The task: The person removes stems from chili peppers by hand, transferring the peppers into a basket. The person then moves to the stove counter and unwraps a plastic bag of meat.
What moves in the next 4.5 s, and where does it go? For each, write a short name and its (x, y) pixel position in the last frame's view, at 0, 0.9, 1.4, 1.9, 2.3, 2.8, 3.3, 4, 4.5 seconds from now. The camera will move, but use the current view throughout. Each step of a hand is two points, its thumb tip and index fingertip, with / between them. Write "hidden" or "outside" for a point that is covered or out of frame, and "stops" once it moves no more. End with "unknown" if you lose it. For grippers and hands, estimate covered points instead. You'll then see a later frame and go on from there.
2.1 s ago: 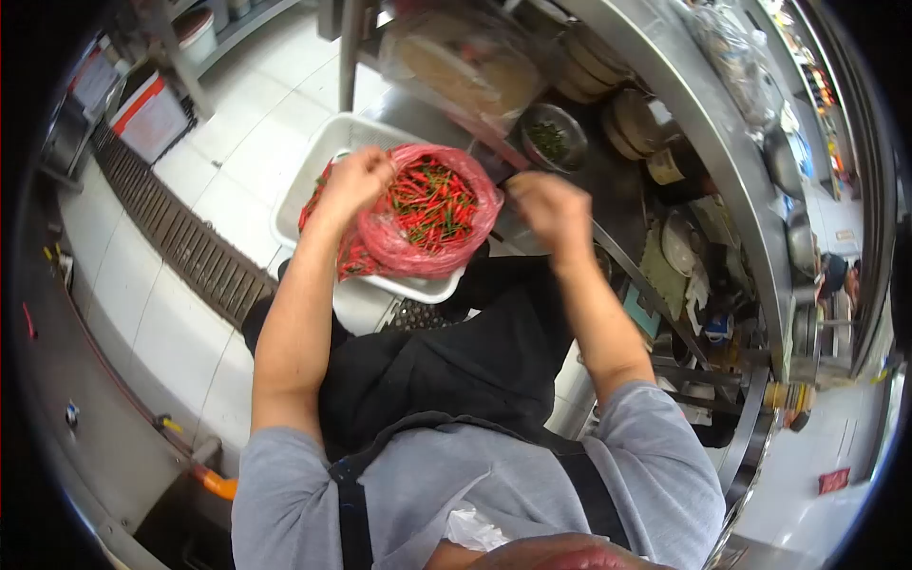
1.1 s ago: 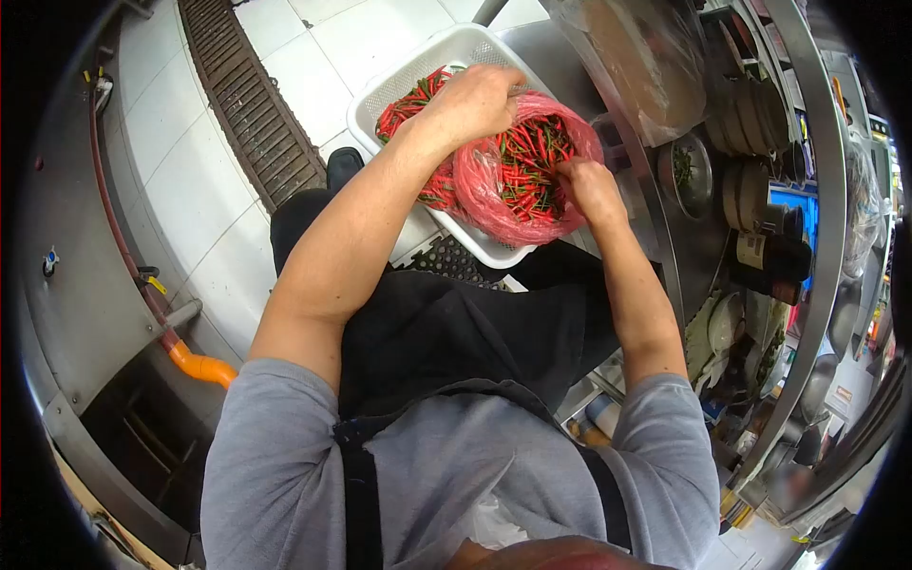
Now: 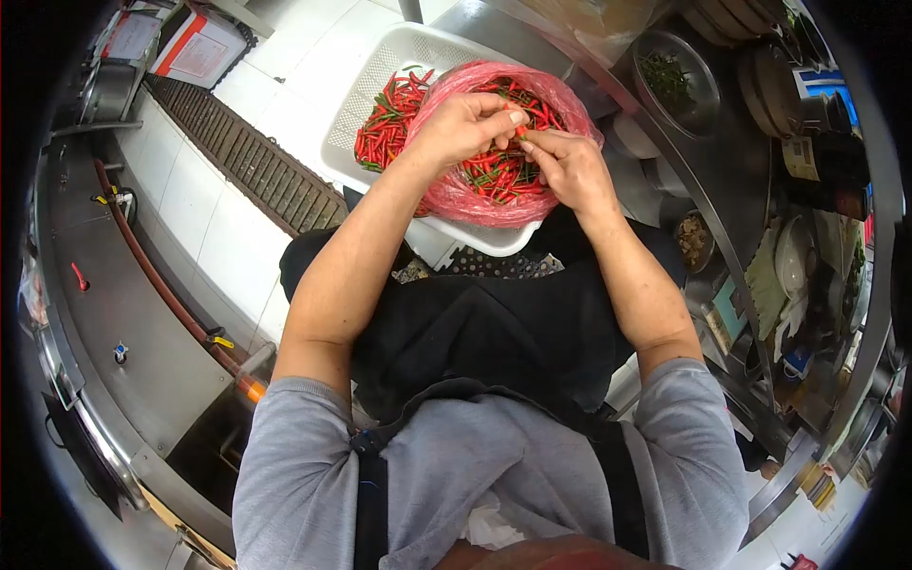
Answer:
small handful of red chili peppers: (513, 131) (473, 112) (500, 132) (513, 124) (501, 123) (511, 122) (485, 150) hidden hidden
left hand: (520, 112)/(525, 118) (485, 98)/(480, 112) (502, 133)/(505, 124) (519, 127)/(516, 130) (510, 117)/(511, 112) (515, 112)/(519, 115) (510, 127)/(506, 140) (408, 85)/(407, 67) (416, 93)/(419, 73)
right hand: (529, 147)/(521, 138) (516, 163)/(512, 152) (533, 138)/(532, 140) (540, 134)/(542, 134) (545, 128)/(538, 134) (532, 136)/(523, 137) (508, 188)/(494, 177) (562, 145)/(558, 126) (524, 182)/(526, 166)

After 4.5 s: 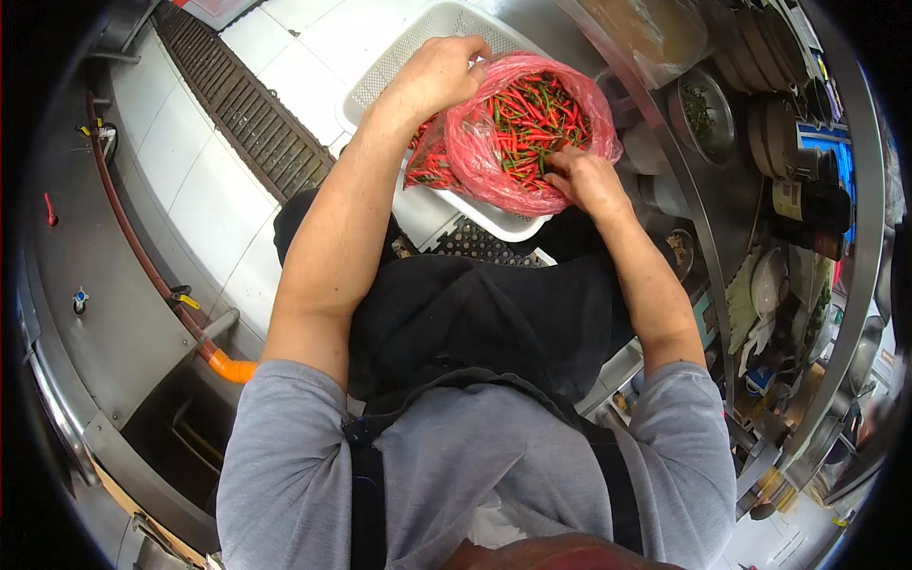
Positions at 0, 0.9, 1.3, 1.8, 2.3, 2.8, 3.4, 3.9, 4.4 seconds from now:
small handful of red chili peppers: hidden (563, 140) (563, 131) (562, 126) (538, 132) (573, 119) (569, 115) (542, 145) (572, 118)
left hand: (480, 64)/(483, 47) (489, 72)/(494, 58) (518, 85)/(520, 74) (562, 117)/(554, 122) (561, 116)/(563, 125) (565, 106)/(567, 102) (567, 112)/(564, 113) (567, 121)/(564, 127) (569, 121)/(571, 117)
right hand: (552, 173)/(555, 159) (570, 151)/(572, 152) (575, 143)/(572, 146) (571, 141)/(565, 140) (560, 155)/(551, 154) (582, 138)/(572, 143) (576, 138)/(566, 139) (572, 159)/(568, 148) (580, 139)/(573, 143)

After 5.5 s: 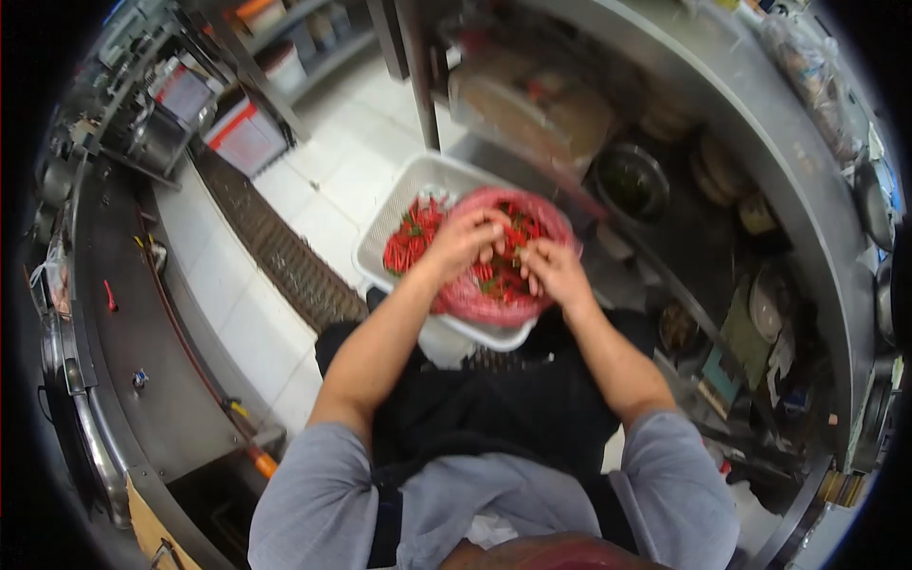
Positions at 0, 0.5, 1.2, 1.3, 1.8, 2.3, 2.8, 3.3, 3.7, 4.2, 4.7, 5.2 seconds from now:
small handful of red chili peppers: (510, 238) (508, 234) (511, 236) (510, 233) (451, 208) (427, 209) hidden hidden hidden hidden hidden hidden
left hand: (499, 224)/(506, 220) (510, 231)/(506, 231) (516, 240)/(519, 234) (514, 237)/(516, 233) (449, 181)/(456, 188) (429, 207)/(422, 196) (407, 224)/(406, 210) (346, 233)/(342, 223) (327, 157)/(316, 138) unknown
right hand: (523, 249)/(523, 261) (522, 246)/(518, 255) (522, 250)/(521, 265) (521, 252)/(520, 264) (576, 219)/(569, 212) (660, 197)/(664, 178) (551, 310)/(553, 303) (557, 315)/(554, 303) (572, 322)/(567, 310) (577, 326)/(575, 312) (587, 326)/(581, 312) (586, 322)/(579, 310)

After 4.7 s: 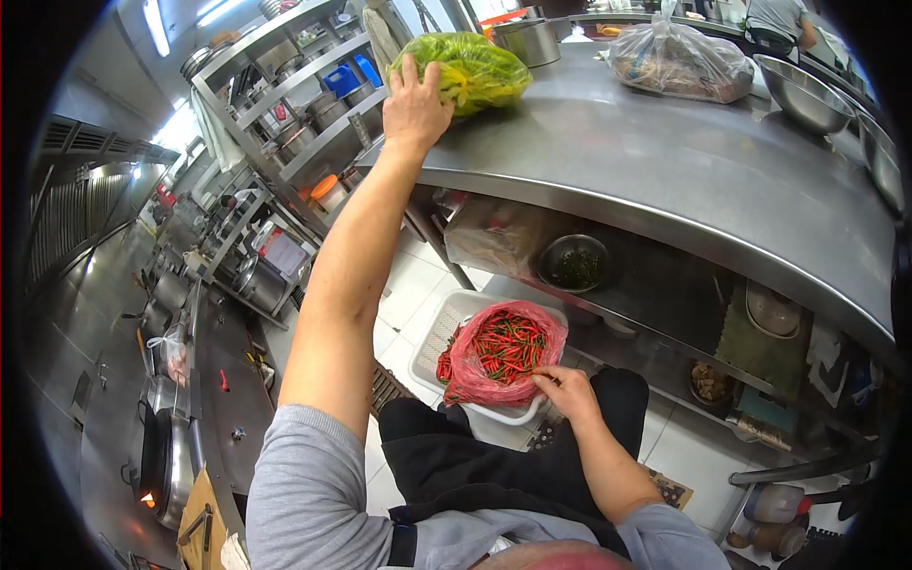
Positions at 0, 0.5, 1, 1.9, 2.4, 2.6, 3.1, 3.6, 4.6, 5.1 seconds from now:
yellow plastic bag of green peppers: (465, 74) (461, 77) (439, 80) (412, 94) (387, 113) stops
left hand: (448, 94)/(437, 63) (449, 101)/(435, 76) (390, 101)/(373, 84) (359, 141)/(342, 125) (446, 330)/(446, 324) (453, 320)/(454, 314) (435, 322)/(437, 314) (463, 334)/(466, 327) (468, 335)/(478, 336) (458, 327)/(462, 320)
right hand: (537, 375)/(536, 368) (536, 373)/(534, 367) (538, 372)/(538, 367) (529, 371)/(528, 367) (522, 375)/(525, 372) (537, 364)/(541, 360) (502, 340)/(511, 332) (501, 340)/(507, 341) (469, 360)/(462, 358) (485, 355)/(492, 348)

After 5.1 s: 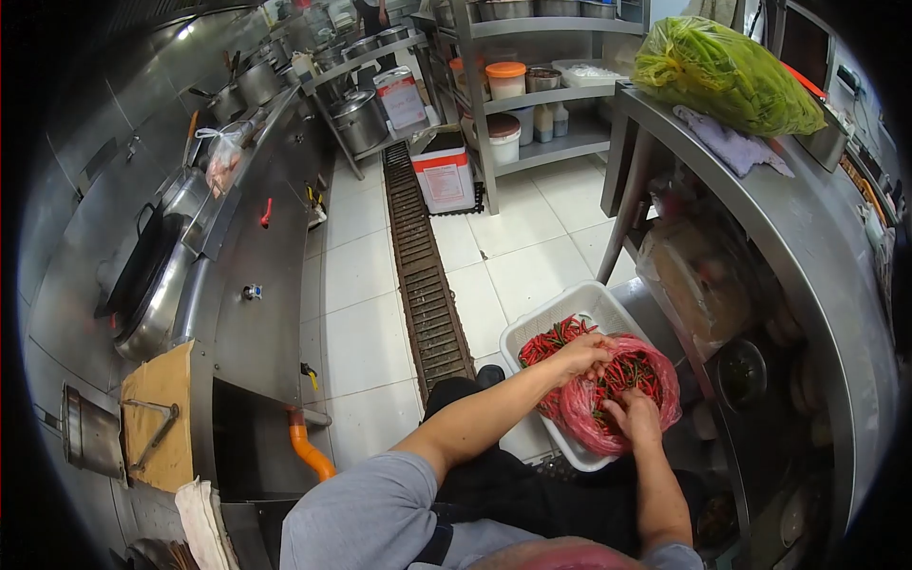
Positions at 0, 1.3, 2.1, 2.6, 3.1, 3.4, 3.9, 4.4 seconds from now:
left hand: (610, 353)/(613, 345) (559, 346)/(562, 339) (540, 292)/(556, 305) (497, 311)/(494, 301) (286, 278)/(289, 276) (234, 258)/(238, 257) (217, 109)/(218, 108) (189, 165)/(191, 169)
right hand: (613, 399)/(621, 394) (642, 386)/(643, 376) (762, 345)/(774, 335) (640, 380)/(643, 373) (414, 194)/(425, 202) (398, 191)/(407, 195) (432, 123)/(433, 128) (286, 92)/(290, 95)

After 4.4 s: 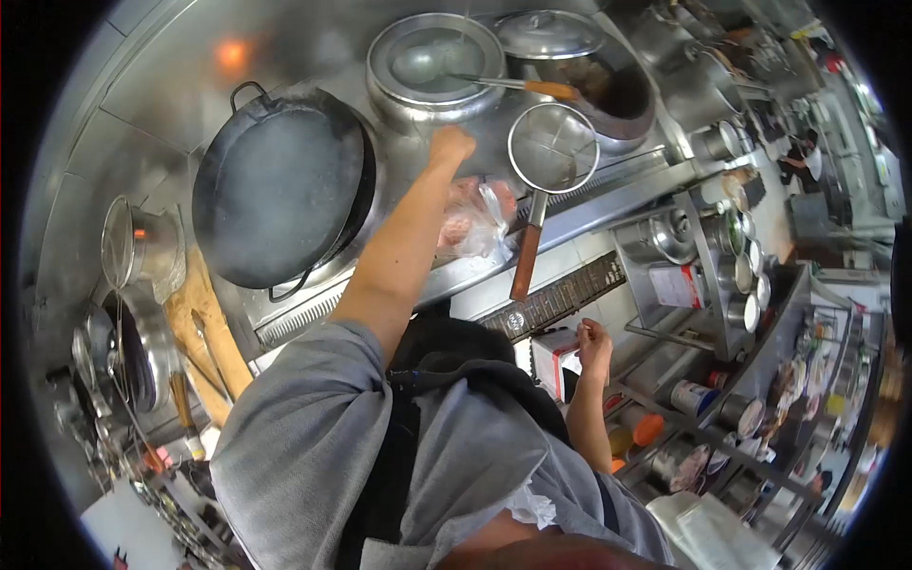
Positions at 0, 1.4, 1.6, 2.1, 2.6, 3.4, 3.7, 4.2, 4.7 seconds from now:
clear plastic bag of raw meat: (475, 218) (475, 218) (475, 218) (472, 208) (480, 196) (465, 202) (454, 214) (466, 205) (453, 200)
left hand: (466, 133)/(466, 130) (428, 199)/(426, 188) (409, 257)/(401, 251) (493, 208)/(478, 207) (471, 186)/(470, 199) (437, 217)/(428, 219) (404, 277)/(395, 279) (458, 185)/(441, 166) (441, 204)/(432, 195)
right hand: (581, 323)/(583, 318) (489, 0)/outside outside (498, 113)/(486, 106) (504, 179)/(499, 165) (494, 156)/(492, 157) (493, 149)/(492, 147) (502, 158)/(500, 156) (506, 160)/(504, 157)

